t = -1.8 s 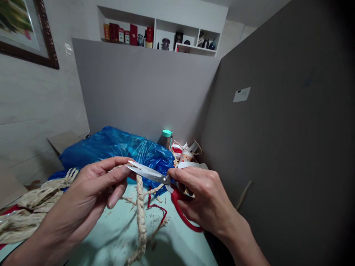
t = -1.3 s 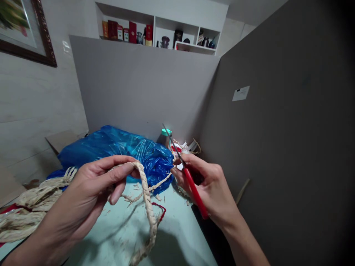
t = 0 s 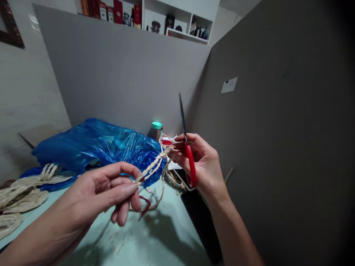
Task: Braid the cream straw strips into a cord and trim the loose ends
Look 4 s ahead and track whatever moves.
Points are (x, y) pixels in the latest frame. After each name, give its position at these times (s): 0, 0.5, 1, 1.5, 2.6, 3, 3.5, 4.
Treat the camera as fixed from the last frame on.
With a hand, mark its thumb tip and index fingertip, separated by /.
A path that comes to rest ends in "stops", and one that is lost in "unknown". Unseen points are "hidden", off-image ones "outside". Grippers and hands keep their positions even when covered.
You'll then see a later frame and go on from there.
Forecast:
red-handled scissors: (186, 143) (178, 146) (162, 155) (150, 163) (165, 157) (149, 166) (154, 166) (167, 152)
braided cream straw cord: (154, 163) (153, 170) (145, 163) (122, 142) (132, 143) (134, 144) (139, 150) (148, 167)
right hand: (168, 152)/(177, 142) (165, 154)/(171, 144) (162, 164)/(160, 153) (157, 179)/(152, 149) (168, 166)/(161, 158) (157, 180)/(150, 160) (164, 170)/(156, 168) (151, 158)/(163, 147)

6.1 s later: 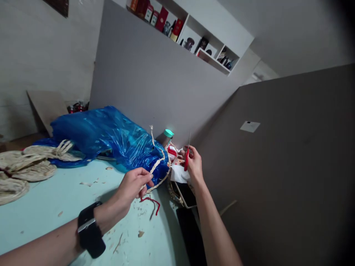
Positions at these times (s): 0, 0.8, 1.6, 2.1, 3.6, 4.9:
red-handled scissors: hidden (172, 193) (174, 198) (174, 198) (193, 193) (173, 196)
braided cream straw cord: (155, 166) (168, 169) (171, 174) (173, 175) (176, 200) (174, 179)
left hand: (155, 175)/(152, 181) (162, 181)/(161, 174) (166, 190)/(167, 190) (169, 189)/(169, 187) (175, 207)/(170, 218) (165, 189)/(166, 193)

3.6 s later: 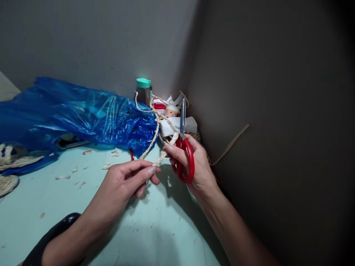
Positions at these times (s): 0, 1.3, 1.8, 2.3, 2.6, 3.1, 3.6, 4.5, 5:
red-handled scissors: (183, 140) (159, 154) (159, 155) (162, 153) (161, 154) (162, 155) (162, 153) (176, 143) (183, 139)
braided cream straw cord: (161, 157) (148, 135) (147, 135) (149, 136) (147, 135) (146, 136) (150, 135) (162, 151) (161, 156)
left hand: (160, 167)/(160, 179) (137, 152)/(143, 156) (136, 152)/(140, 161) (138, 151)/(142, 153) (137, 148)/(143, 145) (136, 152)/(145, 157) (137, 151)/(142, 150) (158, 165)/(153, 182) (159, 165)/(157, 181)
right hand: (165, 145)/(175, 140) (165, 164)/(161, 145) (168, 164)/(159, 146) (173, 162)/(162, 155) (171, 162)/(162, 148) (172, 159)/(163, 149) (174, 158)/(165, 154) (156, 155)/(167, 141) (163, 146)/(173, 137)

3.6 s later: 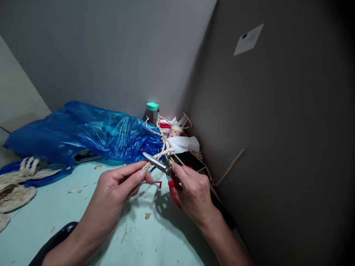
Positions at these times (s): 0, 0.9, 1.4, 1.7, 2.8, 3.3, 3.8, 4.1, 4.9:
red-handled scissors: (169, 171) (182, 163) (188, 160) (182, 162) (200, 154) (201, 156) (191, 161) (198, 158) (167, 175)
braided cream straw cord: (160, 155) (169, 169) (169, 174) (168, 171) (173, 169) (175, 173) (171, 170) (173, 169) (158, 158)
left hand: (149, 169)/(152, 168) (165, 183)/(161, 199) (166, 183)/(164, 198) (163, 180)/(158, 199) (162, 184)/(159, 199) (163, 188)/(158, 206) (161, 186)/(158, 202) (163, 185)/(160, 199) (144, 171)/(149, 171)
right hand: (180, 176)/(171, 172) (165, 174)/(174, 161) (171, 165)/(179, 157) (166, 174)/(171, 162) (185, 159)/(187, 153) (185, 162)/(186, 151) (172, 174)/(177, 158) (181, 165)/(185, 156) (170, 185)/(167, 166)

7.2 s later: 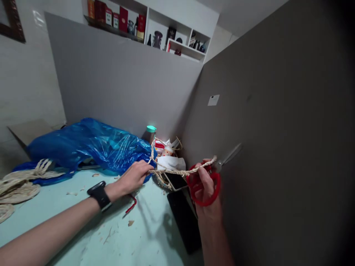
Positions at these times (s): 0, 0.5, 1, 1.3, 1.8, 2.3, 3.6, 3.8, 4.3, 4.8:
red-handled scissors: (215, 169) (216, 170) (186, 171) (155, 166) (143, 151) (149, 151) (140, 164) (142, 161) (151, 158) (139, 168)
braided cream straw cord: (176, 172) (182, 155) (129, 193) (132, 183) (121, 167) (124, 163) (112, 159) (110, 159) (110, 162) (98, 159)
left hand: (155, 174)/(155, 171) (169, 95)/(169, 91) (84, 206)/(90, 199) (132, 195)/(142, 181) (118, 174)/(124, 177) (119, 167)/(123, 177) unknown
right hand: (199, 166)/(202, 162) (203, 165)/(204, 162) (173, 172)/(177, 168) (132, 177)/(145, 165) (126, 158)/(132, 152) (135, 155)/(138, 158) (152, 170)/(139, 163) (147, 168)/(138, 160) (147, 162)/(145, 156) (146, 177)/(136, 158)

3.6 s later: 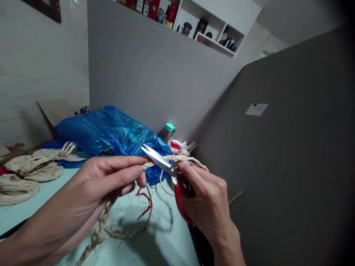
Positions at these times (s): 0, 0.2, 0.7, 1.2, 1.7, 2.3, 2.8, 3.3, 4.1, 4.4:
red-handled scissors: (174, 172) (175, 168) (183, 166) (174, 177) (173, 180) (170, 178) (188, 166) (173, 178) (197, 171) (189, 176)
braided cream straw cord: (151, 165) (150, 164) (150, 168) (139, 164) (146, 167) (144, 169) (144, 165) (143, 165) (153, 180) (156, 185)
right hand: (186, 181)/(173, 171) (180, 177)/(172, 167) (179, 170)/(177, 162) (181, 189)/(171, 165) (183, 183)/(172, 167) (180, 177)/(170, 170) (194, 174)/(185, 162) (182, 184)/(170, 166) (189, 173)/(188, 169) (168, 191)/(173, 169)

